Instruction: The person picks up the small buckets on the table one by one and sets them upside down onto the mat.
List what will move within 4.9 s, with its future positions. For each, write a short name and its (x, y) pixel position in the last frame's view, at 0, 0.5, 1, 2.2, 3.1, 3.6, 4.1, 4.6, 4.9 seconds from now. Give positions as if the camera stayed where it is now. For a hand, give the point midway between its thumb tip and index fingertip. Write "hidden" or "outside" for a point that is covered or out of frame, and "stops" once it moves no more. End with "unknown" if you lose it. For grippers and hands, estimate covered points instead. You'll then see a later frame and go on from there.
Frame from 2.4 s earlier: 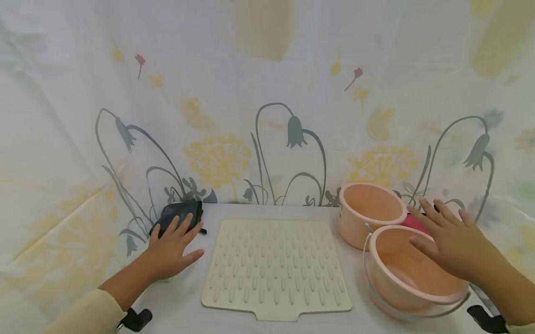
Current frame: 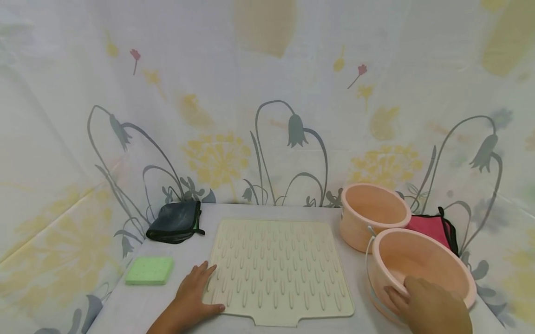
small pink bucket with gray handle: (418, 277) (421, 276) (415, 275) (366, 260) (334, 252) (323, 245) (313, 242) (306, 240) (300, 242)
right hand: (397, 292) (402, 288) (417, 292) (388, 285) (356, 272) (343, 255) (334, 245) (329, 241) (324, 246)

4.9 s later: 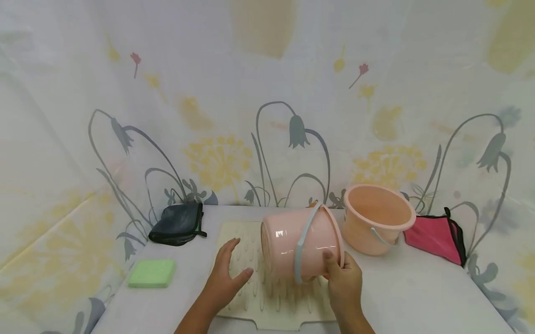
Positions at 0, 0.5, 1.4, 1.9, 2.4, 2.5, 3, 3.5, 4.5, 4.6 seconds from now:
small pink bucket with gray handle: (302, 244) (297, 245) (288, 250) (286, 250) (281, 250) (278, 249) (264, 244) (254, 242) (236, 228) (235, 227)
left hand: (248, 249) (264, 244) (262, 242) (259, 240) (255, 240) (253, 240) (240, 237) (230, 233) (215, 216) (216, 215)
right hand: (327, 249) (323, 251) (311, 260) (308, 261) (308, 266) (310, 268) (321, 271) (335, 286) (343, 304) (343, 304)

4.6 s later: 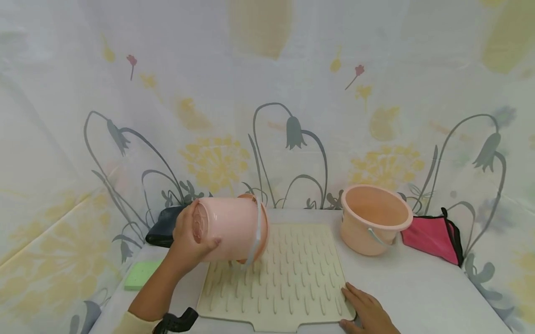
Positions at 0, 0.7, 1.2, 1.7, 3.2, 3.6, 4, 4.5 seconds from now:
small pink bucket with gray handle: (232, 228) (234, 227) (236, 230) (236, 243) (241, 249) stops
left hand: (212, 216) (219, 209) (232, 208) (245, 218) (257, 229) (255, 228) (245, 228) (223, 239)

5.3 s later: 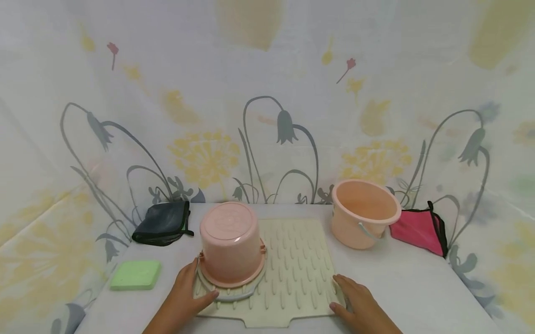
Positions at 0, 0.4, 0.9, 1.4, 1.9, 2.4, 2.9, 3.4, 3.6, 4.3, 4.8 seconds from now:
small pink bucket with label: (364, 213) (364, 213) (364, 213) (364, 213) (364, 213) (364, 214) (365, 214) (364, 214) (365, 215) (360, 212) (345, 214)
left hand: (212, 271) (215, 284) (210, 291) stops
right hand: (332, 290) (342, 274) (353, 247) (361, 224) (360, 215) (351, 221) (354, 227) (357, 232) (357, 231) (360, 227) (358, 224)

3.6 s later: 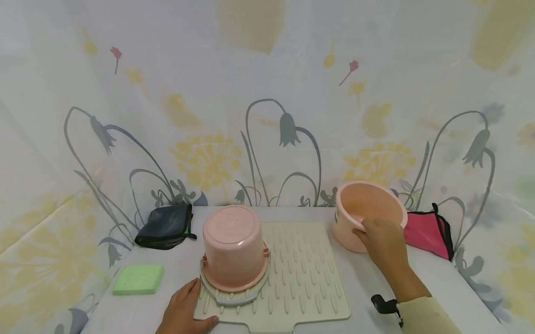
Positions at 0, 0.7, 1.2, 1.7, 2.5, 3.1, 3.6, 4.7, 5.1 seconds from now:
small pink bucket with label: (369, 217) (364, 214) (349, 216) (345, 218) (336, 224) (333, 224) stops

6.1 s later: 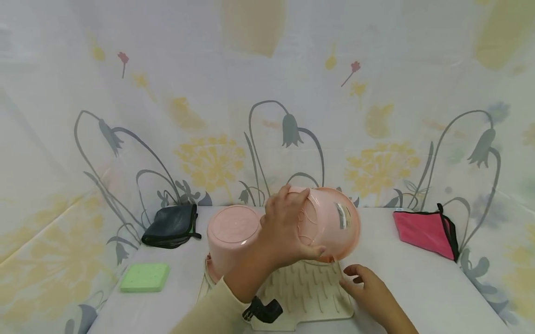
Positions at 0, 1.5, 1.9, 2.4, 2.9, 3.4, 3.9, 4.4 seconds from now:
small pink bucket with label: (325, 225) (324, 244) (324, 245) (320, 244) stops
left hand: (320, 218) (348, 231) (349, 228) (342, 223) (342, 226) (342, 228) (323, 214) unknown
right hand: (342, 275) (350, 290) (350, 290) (348, 295) (343, 303) stops

